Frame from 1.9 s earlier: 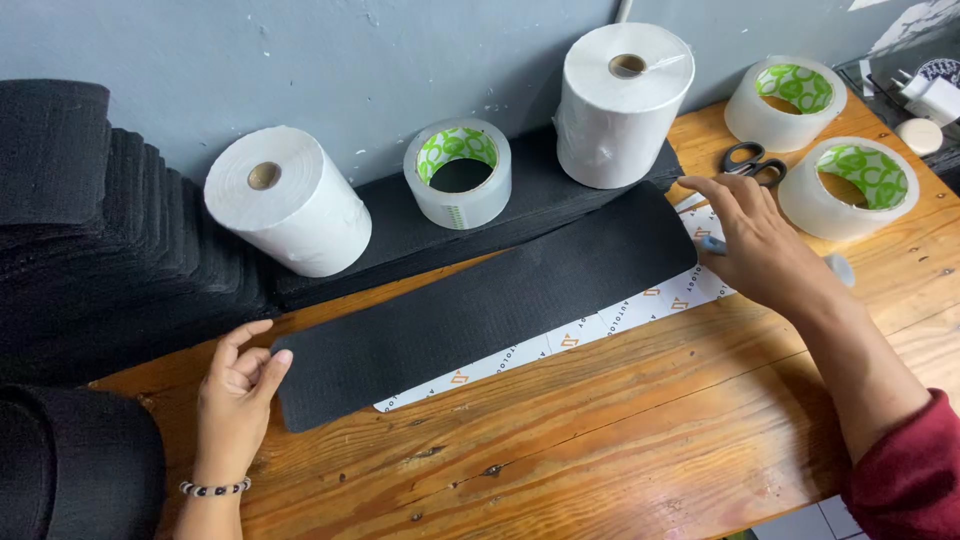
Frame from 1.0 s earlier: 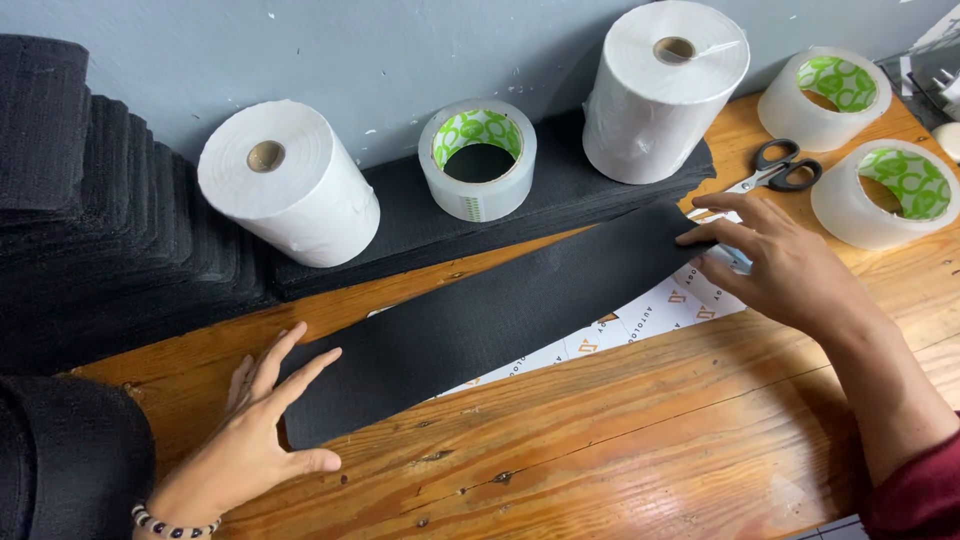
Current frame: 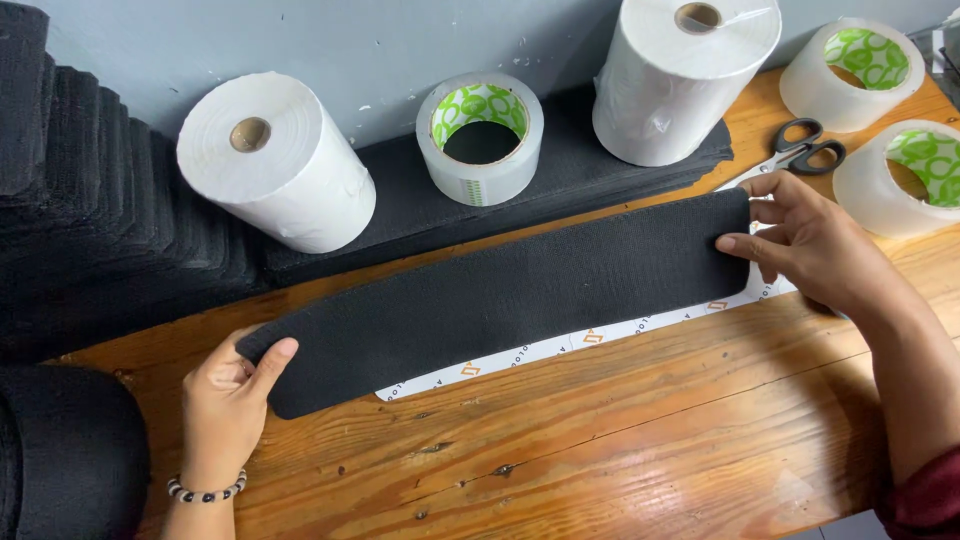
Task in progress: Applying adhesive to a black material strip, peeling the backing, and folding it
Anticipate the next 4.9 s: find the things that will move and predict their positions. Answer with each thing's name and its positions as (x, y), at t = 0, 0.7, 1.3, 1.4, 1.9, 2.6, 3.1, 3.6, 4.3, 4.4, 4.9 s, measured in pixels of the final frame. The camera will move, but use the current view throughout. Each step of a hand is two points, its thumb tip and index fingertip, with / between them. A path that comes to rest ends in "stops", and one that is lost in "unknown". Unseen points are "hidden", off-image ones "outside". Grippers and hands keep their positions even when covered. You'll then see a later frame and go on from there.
black fabric strip: (510, 293) (494, 299) (492, 303) (492, 303) (492, 306) (488, 305) (488, 305) (487, 307) (486, 309) (488, 309) (484, 337)
white printed backing sheet: (578, 339) (578, 339) (578, 339) (578, 339) (578, 339) (578, 339) (578, 339) (578, 339) (578, 339) (578, 339) (733, 263)
light blue brush: (804, 284) (804, 284) (810, 260) (810, 258) (655, 236) hidden (627, 439) (657, 471) (660, 436) (702, 364) (728, 307)
left hand: (287, 345)/(283, 333) (292, 344)/(281, 328) (464, 380)/(449, 303) (486, 371)/(470, 292) (507, 364)/(509, 302) (508, 359)/(505, 300) (507, 358)/(506, 301) (507, 360)/(505, 304) (505, 359)/(506, 305) (505, 360)/(506, 304) (496, 398)/(493, 301)
right hand: (725, 244)/(741, 211) (740, 263)/(764, 210) (786, 235)/(810, 158) (784, 234)/(811, 163) (798, 211)/(772, 213) (738, 267)/(707, 270) (681, 393)/(675, 415) (714, 409)/(710, 430) (745, 297)/(751, 319) (807, 251)/(784, 278) (803, 191)/(770, 209)

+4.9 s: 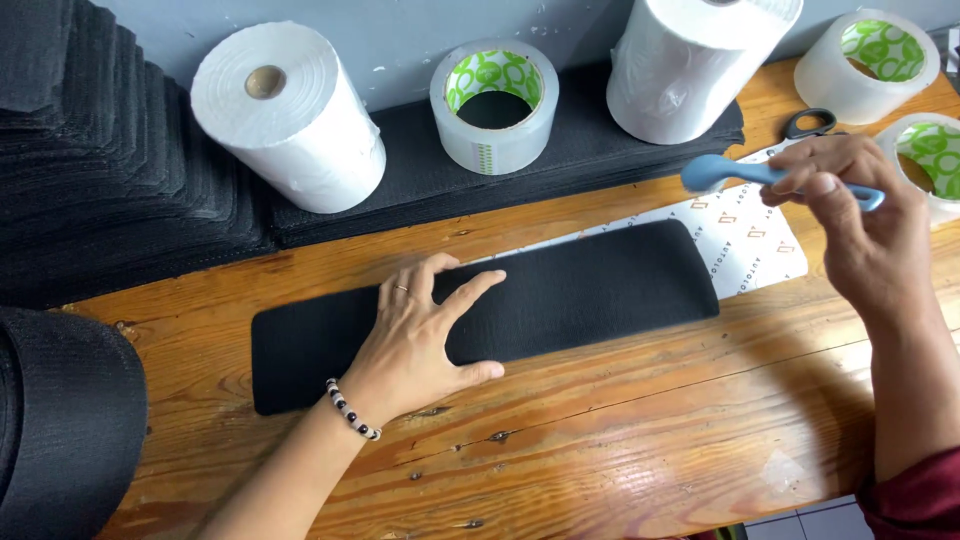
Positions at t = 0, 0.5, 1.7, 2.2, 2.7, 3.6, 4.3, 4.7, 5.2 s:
black fabric strip: (487, 310) (483, 348) (460, 445) (460, 442) (452, 452) (449, 455) (466, 451) (464, 463) (490, 477)
white printed backing sheet: (742, 240) (751, 322) (723, 423) (738, 424) (737, 431) (734, 432) (755, 438) (764, 452) (844, 468)
light blue brush: (773, 175) (768, 173) (486, 227) (576, 202) (544, 218) (509, 231) (574, 201) (610, 234) (731, 194)
left hand: (496, 372)/(498, 274) (475, 403)/(506, 320) (456, 509)/(491, 417) (453, 508)/(495, 416) (451, 515)/(489, 425) (449, 521)/(485, 427) (461, 517)/(499, 427) (456, 525)/(498, 438) (452, 529)/(481, 444)
right hand: (815, 173)/(781, 193) (811, 173)/(778, 186) (519, 231)/(496, 235) (623, 202)/(601, 204) (575, 207)/(556, 215) (539, 235)/(528, 237) (598, 206)/(581, 197) (640, 232)/(617, 229) (766, 200)/(746, 185)

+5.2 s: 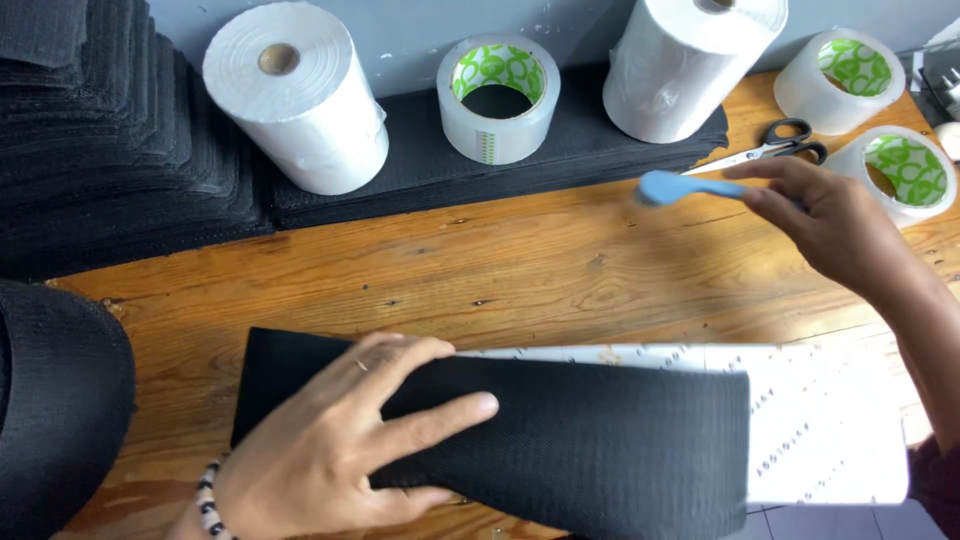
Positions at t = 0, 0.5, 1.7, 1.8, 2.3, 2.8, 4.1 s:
black fabric strip: (495, 435) (494, 237) (500, 271) (479, 302) (425, 307) (429, 307) (471, 268)
white printed backing sheet: (818, 424) (849, 162) (797, 220) (745, 265) (519, 312) stops
light blue brush: (717, 187) hidden hidden (737, 196) (738, 110) stops
left hand: (454, 489)/(486, 405) (395, 327)/(397, 223) (420, 350)/(434, 252) (427, 361)/(451, 277) (433, 365)/(456, 289) (435, 342)/(444, 272) (279, 295)/(268, 274)
right hand: (749, 194)/(731, 180) (670, 270)/(687, 278) (819, 241)/(808, 191) (787, 212)/(771, 197) (598, 286)/(584, 220) (596, 297)/(592, 224) (656, 215)/(668, 206)

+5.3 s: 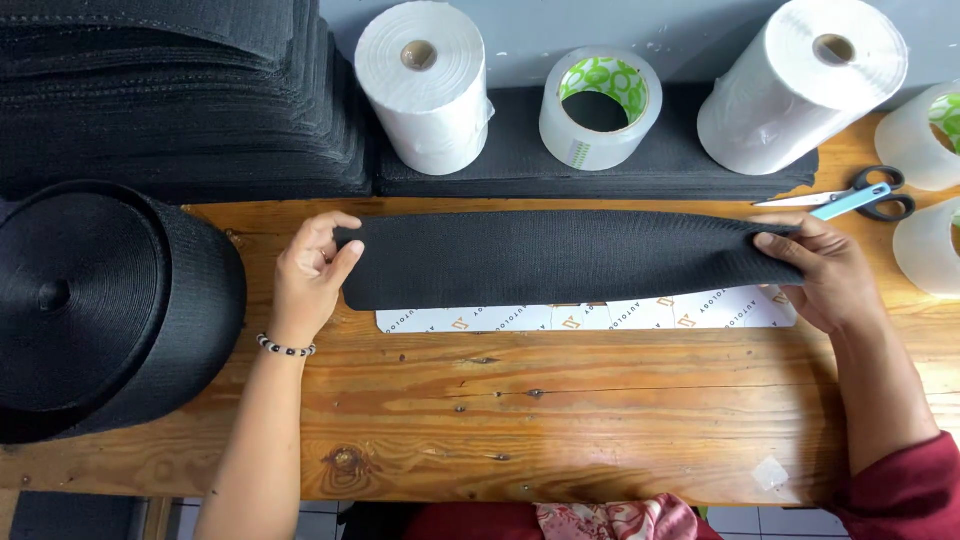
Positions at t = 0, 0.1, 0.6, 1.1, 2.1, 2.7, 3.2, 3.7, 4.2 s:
black fabric strip: (567, 256) (570, 257) (572, 256) (570, 257) (580, 268) (566, 268) (558, 258) (549, 260) (547, 268)
left hand: (359, 245)/(356, 226) (358, 244)/(365, 233) (409, 322)/(396, 236) (399, 310)/(378, 227) (422, 311)/(410, 248) (416, 317)/(411, 279) (405, 285)/(400, 218) (407, 282)/(405, 225) (410, 277)/(410, 232)
right hand: (759, 243)/(757, 231) (762, 242)/(758, 223) (760, 242)/(755, 228) (757, 248)/(752, 236) (746, 258)/(734, 243) (741, 253)/(731, 241) (738, 261)/(744, 209) (698, 330)/(701, 235) (680, 346)/(684, 274)

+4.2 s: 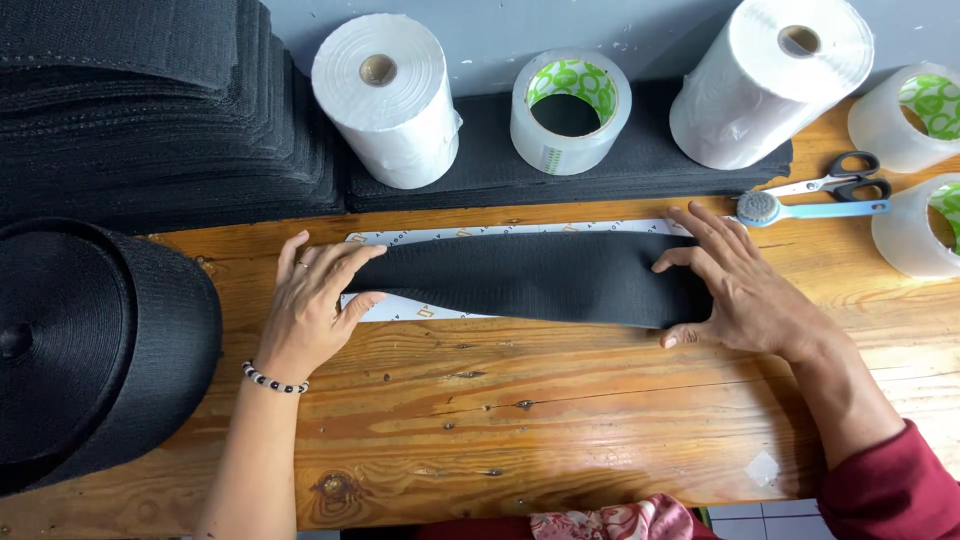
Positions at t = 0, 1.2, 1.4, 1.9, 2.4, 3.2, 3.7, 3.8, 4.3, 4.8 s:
black fabric strip: (525, 274) (532, 263) (542, 267) (541, 270) (544, 264) (550, 261) (545, 273) (542, 270) (531, 271) (497, 278)
left hand: (385, 293)/(381, 247) (398, 294)/(416, 238) (418, 286)/(413, 267) (438, 284)/(432, 264) (440, 281)/(439, 254) (438, 281)/(442, 259) (387, 295)/(414, 252) (401, 292)/(410, 263) (370, 285)/(385, 260) (453, 311)/(447, 248)
right hand: (664, 343)/(663, 271) (675, 278)/(658, 235) (649, 285)/(648, 237) (650, 279)/(658, 247) (655, 263)/(651, 245) (667, 254)/(661, 248) (679, 281)/(670, 236) (673, 272)/(670, 242) (687, 287)/(684, 239) (671, 276)/(670, 251)

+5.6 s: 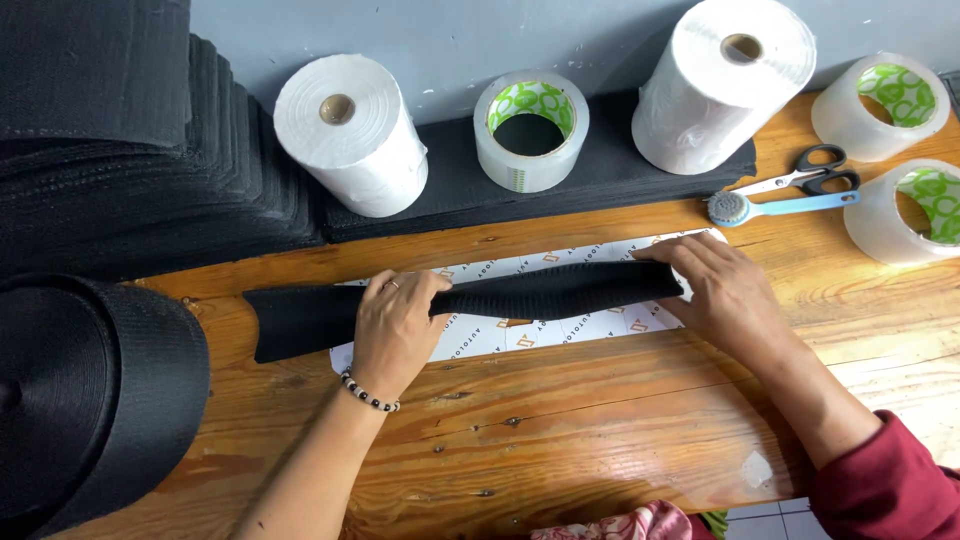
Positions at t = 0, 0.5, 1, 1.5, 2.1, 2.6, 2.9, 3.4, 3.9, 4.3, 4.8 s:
black fabric strip: (468, 299) (465, 299) (467, 298) (463, 299) (466, 301) (466, 302) (486, 311) (490, 313) (497, 319) (505, 316) (539, 300)
left hand: (446, 302)/(445, 289) (446, 299)/(442, 289) (477, 320)/(462, 273) (468, 305)/(457, 300) (478, 319)/(470, 275) (485, 315)/(475, 299) (495, 321)/(497, 294) (493, 324)/(498, 297) (498, 333)/(505, 302) (492, 322)/(506, 301) (473, 312)/(481, 300)
right hand: (647, 289)/(643, 256) (647, 288)/(649, 259) (650, 276)/(640, 250) (647, 276)/(640, 267) (649, 288)/(642, 243) (634, 281)/(641, 273) (623, 309)/(615, 258) (617, 300)/(621, 288) (583, 336)/(562, 279) (573, 307)/(569, 305) (609, 297)/(604, 280)

